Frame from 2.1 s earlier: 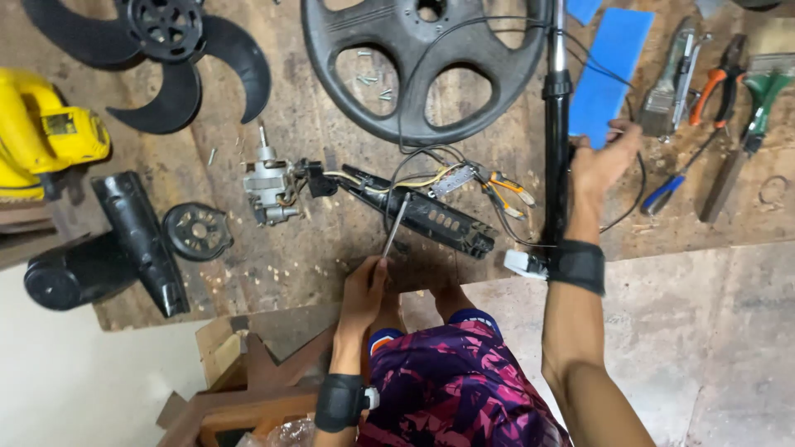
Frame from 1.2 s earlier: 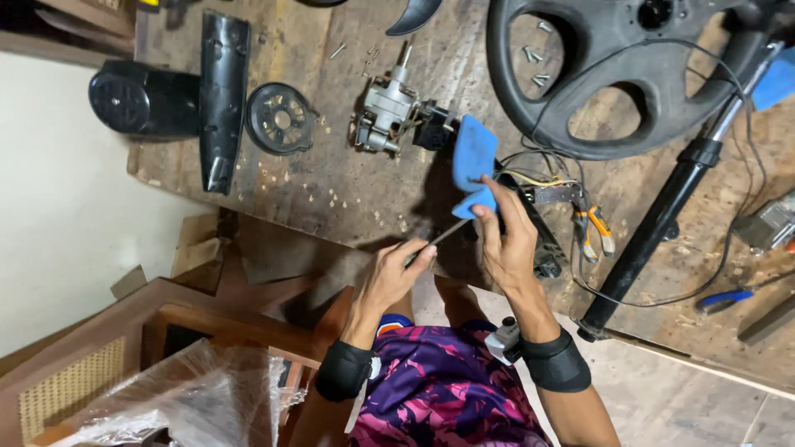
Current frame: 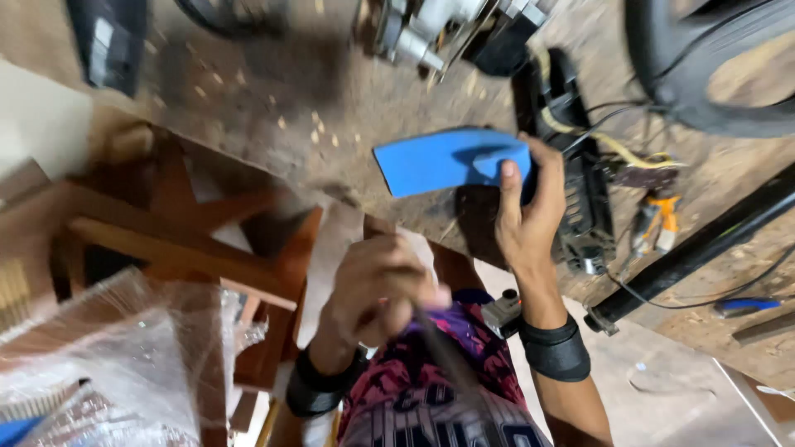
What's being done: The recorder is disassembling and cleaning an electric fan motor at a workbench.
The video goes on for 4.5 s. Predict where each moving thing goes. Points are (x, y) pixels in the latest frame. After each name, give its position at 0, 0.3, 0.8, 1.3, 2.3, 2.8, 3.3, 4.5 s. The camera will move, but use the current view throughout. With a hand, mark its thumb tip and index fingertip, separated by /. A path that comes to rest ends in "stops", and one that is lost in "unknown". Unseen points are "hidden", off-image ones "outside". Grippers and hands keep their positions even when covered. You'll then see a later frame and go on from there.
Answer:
blue plastic sheet: (453, 161) (436, 155) (428, 161) (446, 173) (442, 169) (464, 152) (443, 145) (442, 170)
grey-handled screwdriver: (425, 329) (342, 285) (293, 256) (325, 190) (353, 178) (382, 192) (257, 189) (298, 147)
left hand: (410, 306)/(438, 297) (414, 332)/(416, 327) (366, 322)/(368, 308) (323, 205)/(348, 204) (292, 183)/(271, 151) (375, 201)/(370, 160) (319, 309)/(346, 288) (323, 173)/(317, 140)
right hand: (510, 161)/(525, 143) (491, 158)/(508, 142) (484, 153)/(503, 138) (510, 145)/(527, 130) (435, 203)/(429, 184) (444, 205)/(449, 206) (449, 150)/(448, 155) (456, 139)/(470, 164)

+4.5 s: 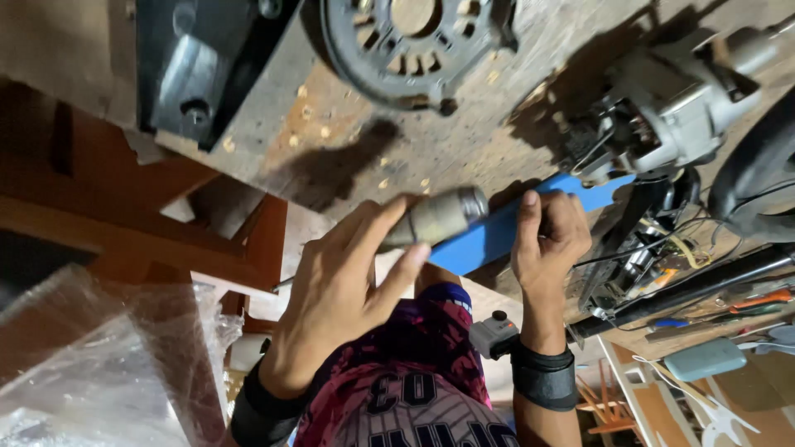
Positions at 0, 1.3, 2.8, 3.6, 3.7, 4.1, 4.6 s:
blue plastic sheet: (515, 223) (535, 220) (621, 230) (655, 203) (667, 199) (763, 125) (770, 112)
grey-handled screwdriver: (407, 228) (408, 129) (315, 20) stops
left hand: (420, 248)/(405, 199) (423, 176)/(445, 160) (640, 280)/(625, 251) (683, 262)/(715, 215) (696, 261)/(736, 214) outside (689, 309)/(736, 277)
right hand: (533, 191)/(536, 214) (645, 238)/(631, 252) (729, 288)/(738, 290) (689, 296)/(695, 295) (679, 286)/(693, 290) unknown

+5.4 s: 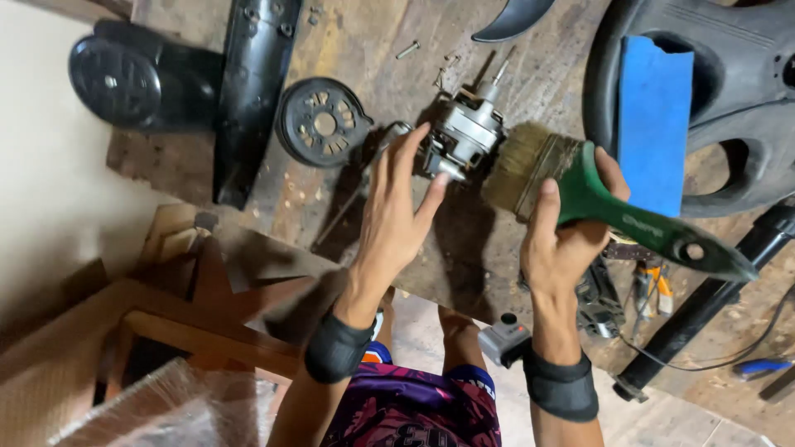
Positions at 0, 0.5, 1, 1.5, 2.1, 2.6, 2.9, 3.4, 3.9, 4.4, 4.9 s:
green-handled paintbrush: (590, 199) (498, 138) (485, 125) (501, 143) (568, 176) (549, 168) (519, 195) (528, 222) (604, 206) (596, 209) (568, 201)
metal fan motor: (463, 137) (460, 142) (453, 138) (450, 141) (434, 138) (430, 134) (432, 134) (426, 137) (431, 149) (422, 151) (415, 160)
left hand: (443, 178)/(422, 127) (451, 154)/(449, 103) (445, 151)/(442, 95) (444, 148)/(437, 94) (438, 146)/(430, 101) (434, 144)/(424, 103) (432, 139)/(424, 100) (439, 186)/(422, 98) (457, 192)/(446, 99) (443, 202)/(422, 108) (434, 207)/(410, 120)
right hand: (545, 184)/(591, 163) (485, 203)/(511, 172) (471, 197)/(496, 167) (476, 195)/(506, 169) (497, 207)/(523, 183) (478, 207)/(488, 186) (469, 235)/(481, 216) (470, 242)/(484, 220) (529, 216)/(553, 200) (516, 218)/(524, 206) (502, 224)/(516, 207)

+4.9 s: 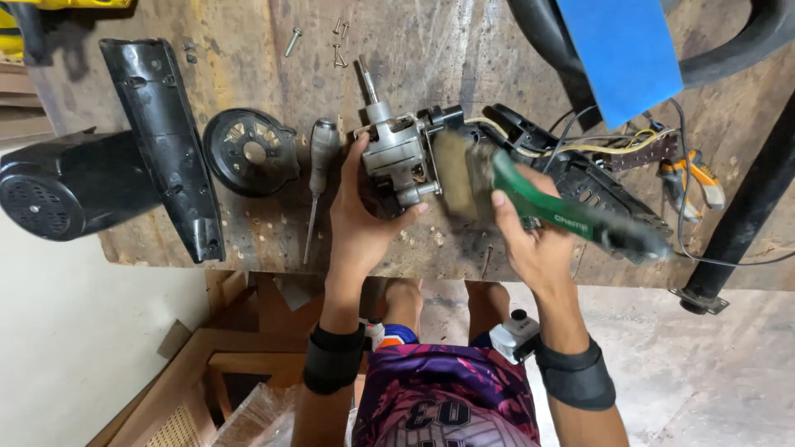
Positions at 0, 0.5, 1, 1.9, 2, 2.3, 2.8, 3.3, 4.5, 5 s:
green-handled paintbrush: (522, 195) (515, 195) (511, 223) (487, 245) (498, 233) (506, 250) (557, 269) (524, 252) (576, 260) (595, 257)
metal fan motor: (396, 156) (394, 163) (401, 168) (408, 185) (407, 185) (408, 186) (410, 188) (420, 199) (465, 204) (474, 197)
left hand: (422, 207)/(364, 135) (421, 201)/(363, 139) (424, 183)/(374, 147) (429, 217)/(380, 155) (429, 216)/(382, 153) (428, 218)/(382, 155) (432, 218)/(382, 166) (441, 218)/(390, 178) (487, 225)/(448, 178) (493, 221)/(451, 176)
right hand: (494, 202)/(504, 178) (484, 196)/(496, 168) (488, 223)/(492, 195) (467, 239)/(464, 232) (471, 230)/(465, 217) (479, 218)/(486, 216) (515, 252)/(542, 238) (502, 255)/(512, 231) (554, 250)/(576, 250) (595, 255)/(586, 254)

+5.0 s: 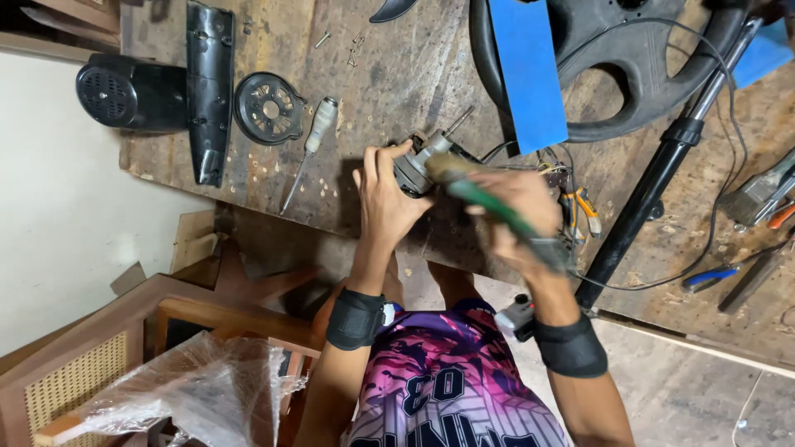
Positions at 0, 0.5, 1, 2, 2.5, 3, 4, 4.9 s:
green-handled paintbrush: (487, 202) (481, 198) (456, 205) (519, 174) (501, 166) (479, 192) (476, 187) (488, 193)
metal fan motor: (420, 166) (425, 167) (414, 172) (428, 175) (419, 182) (416, 181) (421, 179) (424, 186)
left hand: (432, 191)/(406, 144) (437, 194)/(411, 142) (441, 195)/(404, 146) (422, 207)/(424, 148) (413, 209)/(425, 149) (398, 202)/(426, 151) (406, 200)/(427, 145) (404, 204)/(431, 155)
right hand: (488, 203)/(480, 197) (485, 194)/(485, 188) (462, 220)/(460, 200) (518, 179)/(510, 170) (492, 171)/(489, 162) (486, 200)/(472, 177) (477, 196)/(474, 176) (488, 203)/(488, 186)

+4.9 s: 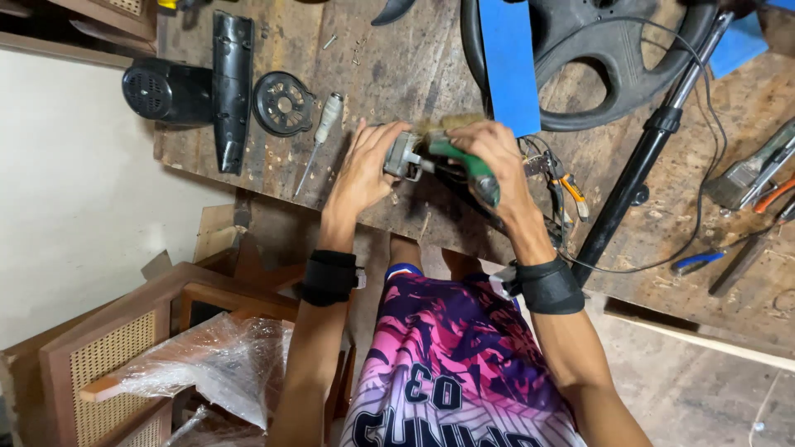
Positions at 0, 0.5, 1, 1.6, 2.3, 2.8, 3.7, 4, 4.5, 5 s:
green-handled paintbrush: (457, 154) (448, 161) (443, 152) (463, 124) (418, 137) (424, 130) (430, 119) (442, 131) (408, 165) (413, 160)
metal fan motor: (404, 155) (400, 158) (392, 157) (387, 158) (386, 168) (389, 165) (385, 150) (384, 154) (373, 140) (369, 134)
left hand: (386, 174)/(407, 124) (390, 176)/(405, 127) (384, 175)/(394, 128) (384, 184)/(374, 135) (383, 188)/(372, 144) (400, 184)/(381, 140) (402, 180)/(372, 119) (400, 179)/(373, 123) (388, 162)/(359, 118) (387, 156)/(352, 110)
right hand: (458, 164)/(456, 147) (450, 169)/(446, 153) (453, 167)/(444, 147) (476, 145)/(466, 118) (419, 150)/(427, 135) (423, 140)/(446, 132) (424, 136)/(429, 118) (434, 148)/(458, 140) (399, 161)/(407, 157) (404, 162)/(414, 167)

